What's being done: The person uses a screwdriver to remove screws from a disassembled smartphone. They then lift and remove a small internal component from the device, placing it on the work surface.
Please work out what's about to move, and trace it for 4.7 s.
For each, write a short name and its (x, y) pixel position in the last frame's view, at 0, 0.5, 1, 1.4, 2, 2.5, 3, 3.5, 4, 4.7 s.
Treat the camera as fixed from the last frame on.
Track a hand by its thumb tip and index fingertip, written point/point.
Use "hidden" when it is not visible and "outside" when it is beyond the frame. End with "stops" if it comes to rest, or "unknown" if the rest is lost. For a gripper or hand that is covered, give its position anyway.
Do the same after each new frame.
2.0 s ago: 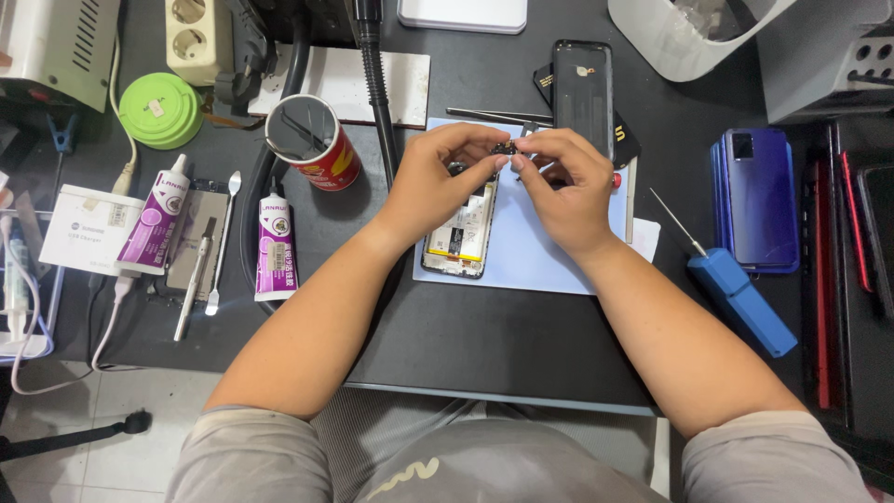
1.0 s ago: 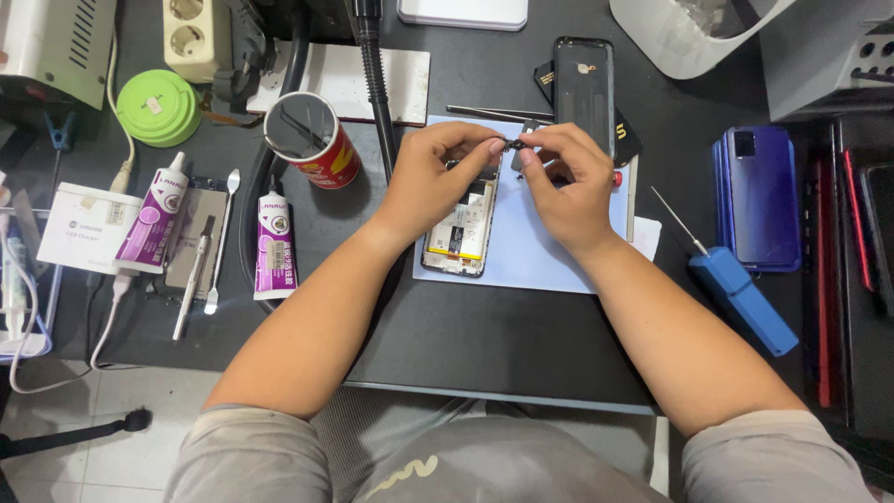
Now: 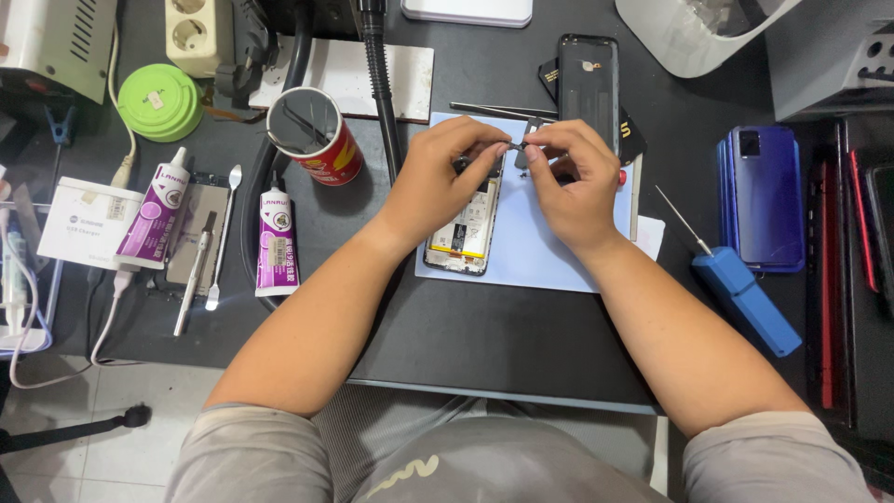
right hand: (529, 149)/(529, 140) (527, 151)/(528, 142) (519, 158)/(524, 152) (523, 160)/(532, 144) (521, 157)/(527, 147) (518, 160)/(528, 146) (516, 163)/(532, 143) (524, 161)/(542, 136) (522, 161)/(532, 138) (521, 160)/(524, 159)

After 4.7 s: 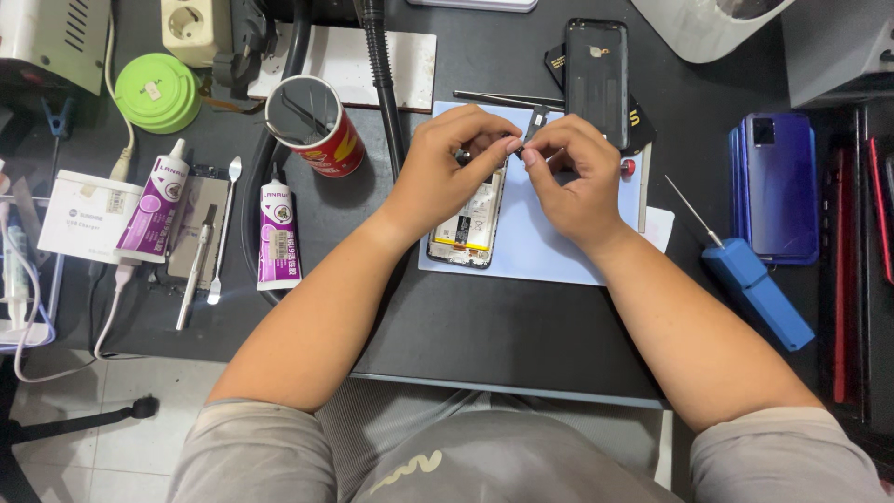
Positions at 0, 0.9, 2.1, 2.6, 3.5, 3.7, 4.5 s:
right hand: (526, 150)/(529, 149) (526, 155)/(531, 145) (532, 149)/(529, 139) (524, 153)/(534, 144) (533, 152)/(540, 145) (528, 154)/(544, 137) (537, 151)/(541, 147)

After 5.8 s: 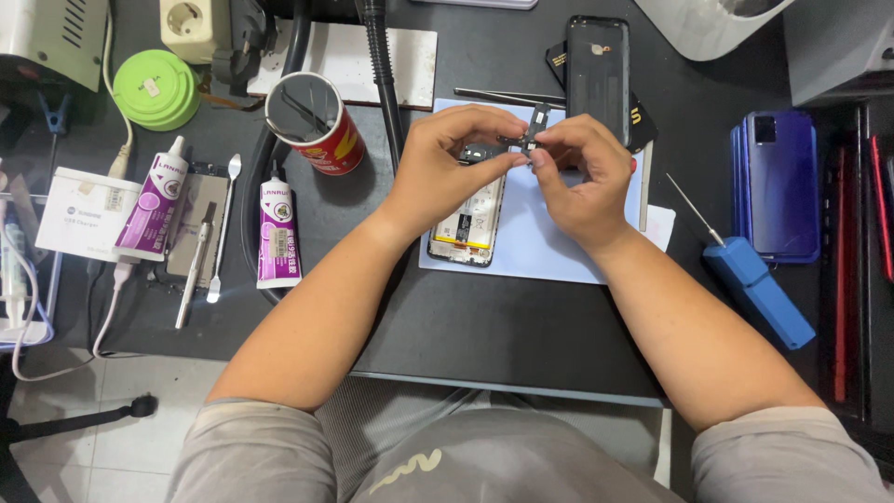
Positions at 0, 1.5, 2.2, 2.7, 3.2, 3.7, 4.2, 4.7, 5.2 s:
right hand: (535, 150)/(543, 137) (528, 154)/(550, 131) (530, 153)/(548, 136) (530, 143)/(558, 131) (531, 148)/(562, 134) (530, 150)/(558, 133) (527, 152)/(543, 134) (532, 149)/(545, 131) (526, 156)/(552, 128)

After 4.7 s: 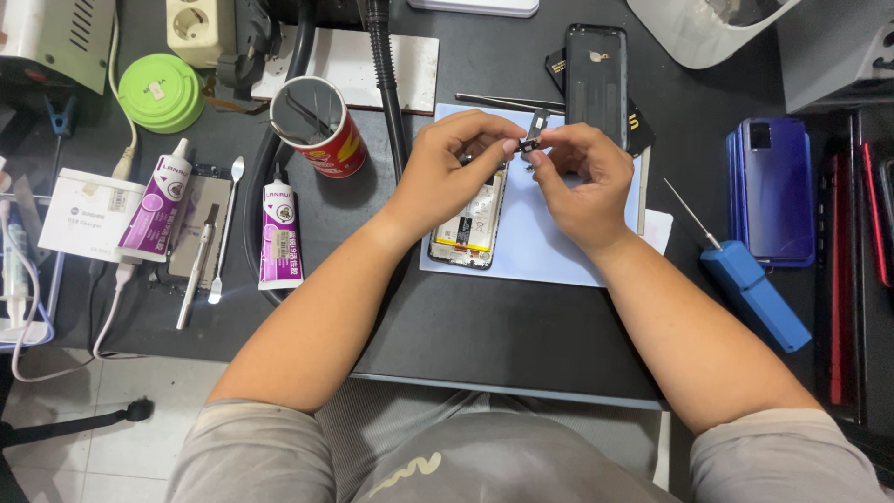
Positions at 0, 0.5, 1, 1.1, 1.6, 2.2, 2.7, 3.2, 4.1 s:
left hand: (510, 145)/(519, 134) (514, 149)/(521, 136) (517, 150)/(520, 134) (515, 146)/(519, 136) (513, 142)/(516, 137) (513, 143)/(515, 139) (515, 145)/(520, 135) (511, 149)/(518, 125) (520, 164)/(518, 151)
right hand: (531, 154)/(544, 136) (525, 161)/(551, 134) (534, 152)/(543, 145) (533, 152)/(542, 144) (520, 160)/(531, 142) (519, 169)/(536, 141) (523, 162)/(535, 139) (528, 154)/(542, 139) (534, 154)/(544, 141)

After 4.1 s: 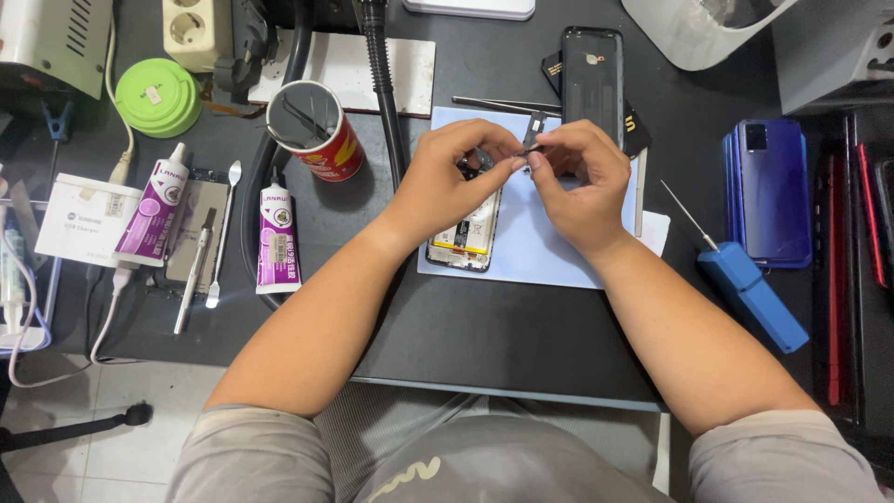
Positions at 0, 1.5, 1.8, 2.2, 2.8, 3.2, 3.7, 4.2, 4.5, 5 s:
left hand: (517, 167)/(516, 153) (505, 152)/(506, 136) (502, 146)/(503, 133) (503, 156)/(508, 145) (510, 160)/(509, 145) (512, 167)/(512, 150) (512, 163)/(506, 151) (517, 165)/(513, 150) (509, 148)/(506, 142) (514, 158)/(512, 148)
right hand: (532, 156)/(542, 144) (519, 158)/(534, 139) (523, 161)/(534, 139) (524, 157)/(536, 140) (523, 157)/(532, 142) (524, 162)/(530, 159) (522, 157)/(527, 154) (522, 167)/(531, 168) (519, 166)/(526, 159) (530, 161)/(536, 163)

